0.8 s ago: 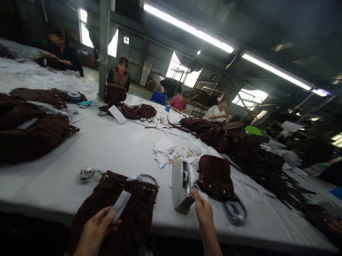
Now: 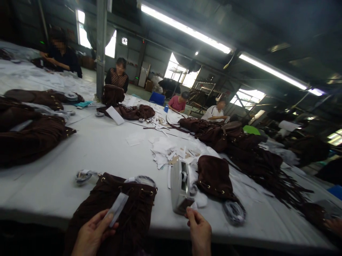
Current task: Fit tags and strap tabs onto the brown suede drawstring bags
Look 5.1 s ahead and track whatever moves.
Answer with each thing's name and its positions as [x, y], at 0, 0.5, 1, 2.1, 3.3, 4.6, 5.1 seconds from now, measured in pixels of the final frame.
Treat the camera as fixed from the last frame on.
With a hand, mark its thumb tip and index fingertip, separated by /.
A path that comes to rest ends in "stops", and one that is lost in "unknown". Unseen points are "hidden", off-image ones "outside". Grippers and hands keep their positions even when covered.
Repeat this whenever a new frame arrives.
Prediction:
brown suede drawstring bag: [120, 215] [120, 215] [120, 215] [120, 215] [120, 215] [121, 202] [124, 198]
white paper-wrapped tag: [118, 209] [117, 207] [110, 206] [109, 205] [112, 205] [120, 201] [120, 201]
plastic-wrapped bag strap: [83, 176] [83, 176] [83, 176] [83, 176] [83, 176] [94, 166] [109, 158]
left hand: [115, 214]/[112, 210] [116, 211]/[114, 208] [115, 209]/[116, 206] [114, 209]/[112, 209] [112, 203]/[111, 208] [92, 166]/[92, 169] [108, 157]/[107, 157]
right hand: [188, 206]/[186, 209] [164, 212]/[163, 215] [114, 209]/[113, 218] [116, 206]/[120, 216] [116, 209]/[115, 217] [143, 194]/[153, 183] [143, 194]/[152, 183]

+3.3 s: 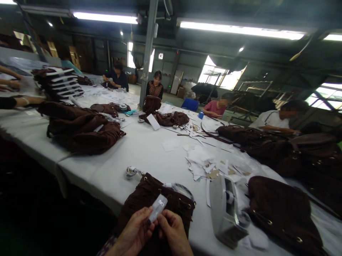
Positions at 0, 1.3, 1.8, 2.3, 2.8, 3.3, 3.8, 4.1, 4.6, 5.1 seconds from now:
plastic-wrapped bag strap: [131, 171] [138, 167] [150, 162] [151, 164] [154, 167] [148, 164] [144, 164] [143, 164] [154, 179] [153, 176]
left hand: [153, 206]/[152, 210] [136, 166]/[136, 169] [150, 161]/[149, 161] [151, 160]/[152, 161] [153, 163]/[156, 163] [143, 159]/[147, 165] [139, 162]/[143, 166] [139, 163]/[141, 165] [156, 173]/[152, 175] [153, 168]/[150, 173]
right hand: [158, 213]/[155, 221] [181, 207]/[191, 198] [180, 207]/[189, 198] [178, 208]/[188, 197] stops

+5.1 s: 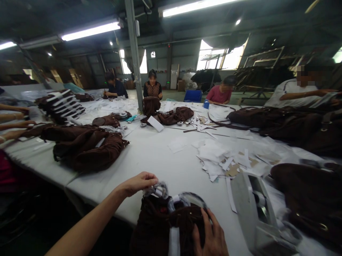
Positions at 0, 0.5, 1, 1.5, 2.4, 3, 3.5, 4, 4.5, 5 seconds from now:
brown suede drawstring bag: [171, 229] [171, 227] [172, 227] [171, 229] [169, 232] [168, 253] [171, 240] [166, 237] outside outside
plastic-wrapped bag strap: [159, 190] [150, 178] [150, 179] [151, 181] [146, 180] [166, 205] [162, 201] [161, 200] [159, 205] [164, 215]
left hand: [158, 181]/[156, 186] [147, 191]/[153, 179] [147, 192]/[151, 184] [148, 188]/[150, 188] [139, 183]/[144, 180] [156, 203]/[161, 195] [153, 197]/[156, 190] [151, 206]/[150, 186] [148, 224]/[144, 190] [156, 219]/[162, 210]
right hand: [195, 225]/[203, 209] [195, 224]/[202, 208] [195, 224]/[202, 207] [194, 224]/[201, 208] [195, 226]/[201, 208] [194, 229]/[200, 212] [197, 217]/[196, 200] [189, 210]/[189, 199] [163, 202]/[166, 191] [168, 205]/[167, 196]

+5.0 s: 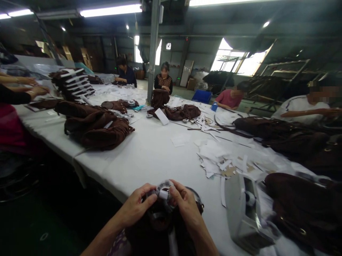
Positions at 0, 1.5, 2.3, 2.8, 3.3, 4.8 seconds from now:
plastic-wrapped bag strap: [165, 193] [175, 229] [215, 254] [191, 199] [182, 211] [212, 222]
left hand: [157, 195]/[162, 190] [154, 195]/[154, 194] [199, 255]/outside [155, 210]/[158, 208] [150, 205]/[150, 201] [207, 223]/[193, 227]
right hand: [170, 185]/[168, 180] [208, 246]/[200, 204] [244, 255]/[240, 249] [228, 181]/[225, 179] [218, 217]/[211, 203] [227, 221]/[215, 210]

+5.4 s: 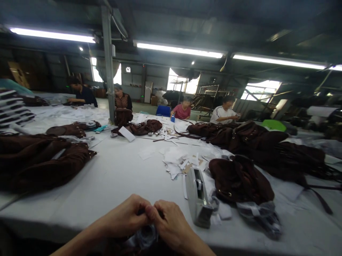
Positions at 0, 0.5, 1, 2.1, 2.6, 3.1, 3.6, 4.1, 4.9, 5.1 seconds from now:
plastic-wrapped bag strap: [153, 204] [148, 205] [144, 201] [138, 193] [136, 194] [133, 195] [130, 206] [135, 202] [128, 205] [128, 204]
left hand: [157, 213]/[144, 223] [139, 209]/[132, 216] [137, 200]/[141, 205] [128, 190]/[130, 195] [132, 190]/[135, 191] [134, 193]/[133, 196] [137, 213]/[137, 211] [129, 198]/[135, 202] [126, 199]/[130, 212] [127, 199]/[131, 209]
right hand: [146, 207]/[157, 221] [154, 188]/[157, 202] [153, 188]/[149, 193] [141, 185]/[139, 190] [147, 184]/[138, 189] [144, 183]/[137, 185] [131, 188]/[130, 195] [139, 181]/[139, 188] [131, 202]/[124, 197] [131, 200]/[125, 196]

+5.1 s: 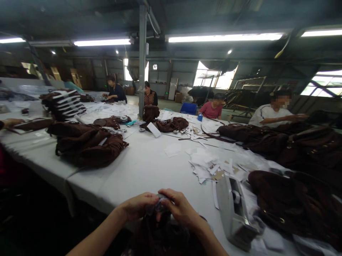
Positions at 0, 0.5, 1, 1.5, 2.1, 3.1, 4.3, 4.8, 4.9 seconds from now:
plastic-wrapped bag strap: [160, 202] [163, 201] [165, 204] [164, 201] [154, 193] [156, 198] [163, 211] [167, 210] [167, 209]
narrow white and brown paper strip: hidden hidden hidden hidden [200, 188] [164, 203] [161, 199] [157, 202] [158, 205]
left hand: [159, 197]/[163, 208] [165, 196]/[168, 204] [165, 199]/[169, 208] [165, 197]/[167, 206] [154, 183]/[157, 190] [157, 192]/[160, 197] [162, 213]/[163, 218] [164, 212]/[167, 200] [166, 210]/[170, 203]
right hand: [163, 199]/[157, 193] [167, 201]/[161, 194] [168, 205]/[160, 200] [173, 195]/[171, 186] [200, 193]/[202, 191] [165, 205]/[164, 219] [173, 216]/[161, 212] [164, 214]/[158, 213] [165, 211]/[159, 212]

